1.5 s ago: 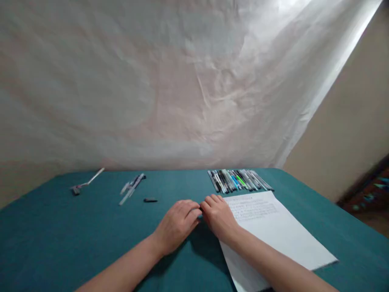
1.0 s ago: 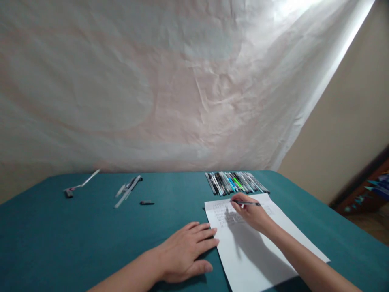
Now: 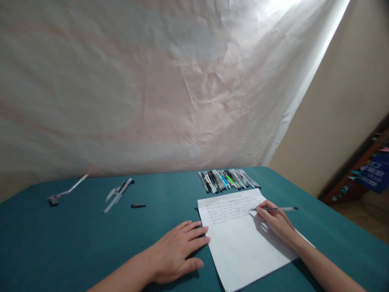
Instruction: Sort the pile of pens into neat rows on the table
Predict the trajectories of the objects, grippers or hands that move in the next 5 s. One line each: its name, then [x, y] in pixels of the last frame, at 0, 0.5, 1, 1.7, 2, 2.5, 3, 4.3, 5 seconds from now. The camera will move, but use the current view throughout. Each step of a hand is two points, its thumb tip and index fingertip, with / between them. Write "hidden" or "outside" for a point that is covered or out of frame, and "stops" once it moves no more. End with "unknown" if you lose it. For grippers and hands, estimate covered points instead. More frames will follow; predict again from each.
clear pen with black grip: [274, 209] [276, 207] [275, 207] [276, 207] [275, 208] [278, 208] [280, 209] [198, 229] [196, 231]
black pen cap: [138, 206] [138, 206] [138, 206] [138, 206] [138, 206] [138, 206] [138, 206] [167, 234] [171, 236]
right hand: [259, 209]/[259, 213] [263, 207]/[264, 212] [262, 207]/[263, 212] [262, 208]/[264, 213] [262, 209]/[264, 213] [264, 207]/[265, 212] [262, 210]/[263, 216] [197, 223]/[194, 230] [190, 230]/[189, 235]

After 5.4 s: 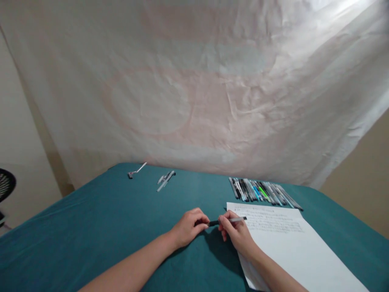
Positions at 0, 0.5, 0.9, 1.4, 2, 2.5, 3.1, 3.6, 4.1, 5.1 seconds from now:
clear pen with black grip: [228, 221] [227, 221] [217, 210] [214, 204] [235, 184] [235, 184] hidden hidden hidden hidden
black pen cap: [205, 224] [207, 224] [199, 214] [198, 198] hidden hidden hidden hidden hidden hidden
left hand: [208, 227]/[210, 226] [207, 227]/[210, 227] [202, 215]/[205, 214] [194, 204]/[189, 194] [193, 204]/[192, 199] [195, 205]/[193, 199] [177, 182]/[181, 175] [180, 175]/[178, 173] unknown
right hand: [221, 218]/[222, 225] [221, 219]/[222, 226] [232, 208]/[229, 209] [225, 207]/[224, 211] [236, 190]/[234, 191] [236, 190]/[234, 190] [219, 202]/[217, 203] [217, 207]/[213, 209] stops

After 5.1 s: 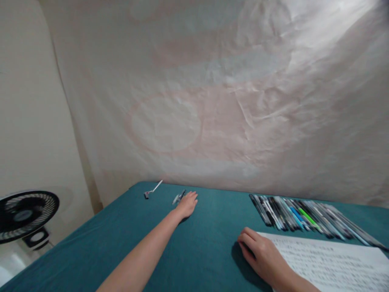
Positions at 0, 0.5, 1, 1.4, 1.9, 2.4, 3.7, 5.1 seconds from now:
clear pen barrel: [171, 214] [171, 214] [171, 214] [171, 214] [171, 214] [178, 222] [208, 233] [194, 223]
thin pen ink refill: hidden hidden [201, 216] [204, 211] [220, 235] [214, 246] [250, 233] [199, 222]
left hand: [197, 200]/[199, 195] [198, 215]/[207, 207] [203, 214]/[202, 202] [207, 217]/[204, 206] [218, 239]/[228, 233] [178, 225]/[182, 221] [208, 231]/[210, 230] [197, 222]/[199, 221]
right hand: [244, 244]/[240, 246] [245, 245]/[239, 247] [245, 245]/[240, 247] [245, 244]/[240, 247] [243, 245]/[238, 247] [237, 250]/[228, 241] [245, 238]/[242, 232] [224, 236]/[221, 236]

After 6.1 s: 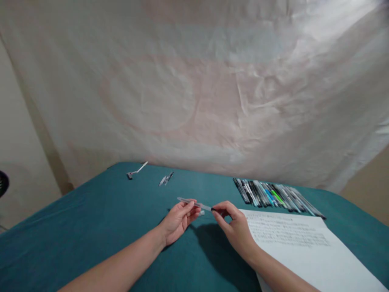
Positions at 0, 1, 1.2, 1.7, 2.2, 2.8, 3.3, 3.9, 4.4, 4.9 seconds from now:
left hand: [194, 204]/[195, 202] [197, 205]/[198, 202] [198, 205]/[198, 202] [200, 207]/[200, 204] [199, 206]/[200, 203] [199, 206]/[199, 203] [198, 206]/[197, 202] [200, 207]/[199, 203] stops
right hand: [216, 213]/[214, 212] [218, 213]/[216, 213] [219, 213]/[216, 215] [220, 211]/[218, 224] [220, 213]/[218, 224] [221, 212]/[217, 224] [219, 214]/[216, 218] [219, 214]/[217, 221] [220, 214]/[218, 221] [220, 214]/[218, 225]

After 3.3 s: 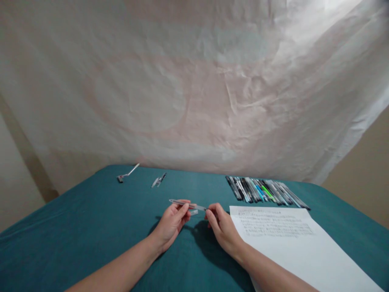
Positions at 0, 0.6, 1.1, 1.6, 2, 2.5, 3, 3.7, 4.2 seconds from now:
clear pen barrel: [188, 204] [189, 206] [190, 206] [190, 206] [195, 205] [222, 226] [326, 217] [334, 232] [340, 231]
small black pen end plug: [206, 210] hidden hidden hidden [210, 215] [230, 251] [353, 216] [364, 231] [370, 230]
left hand: [189, 206]/[188, 203] [191, 207]/[191, 203] [191, 207]/[191, 204] [193, 208]/[192, 204] [196, 209]/[197, 205] [217, 227]/[224, 239] [255, 278]/[259, 254] [264, 285]/[269, 259] [263, 283]/[270, 258]
right hand: [210, 213]/[208, 217] [210, 213]/[208, 220] [211, 213]/[209, 221] [211, 213]/[209, 224] [215, 209]/[209, 221] [220, 216]/[212, 210] [305, 216]/[301, 218] [311, 228]/[314, 235] [314, 227]/[317, 235]

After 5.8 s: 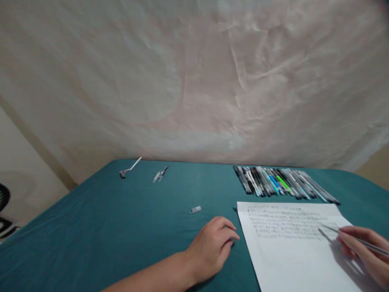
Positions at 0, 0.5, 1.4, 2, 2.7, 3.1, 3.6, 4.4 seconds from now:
clear pen barrel: hidden hidden [238, 256] [233, 258] [234, 260] [232, 259] [226, 222] [328, 186]
clear pen cap: [195, 210] [199, 210] [208, 211] [210, 213] [214, 218] [214, 218] [205, 204] [314, 175]
small black pen end plug: hidden hidden outside outside outside outside [252, 243] hidden
left hand: [233, 245]/[244, 243] [205, 212]/[206, 202] [207, 208]/[208, 206] [207, 210]/[207, 210] [212, 218]/[211, 218] [211, 216]/[211, 215] [201, 202]/[198, 198] [206, 207]/[205, 202]

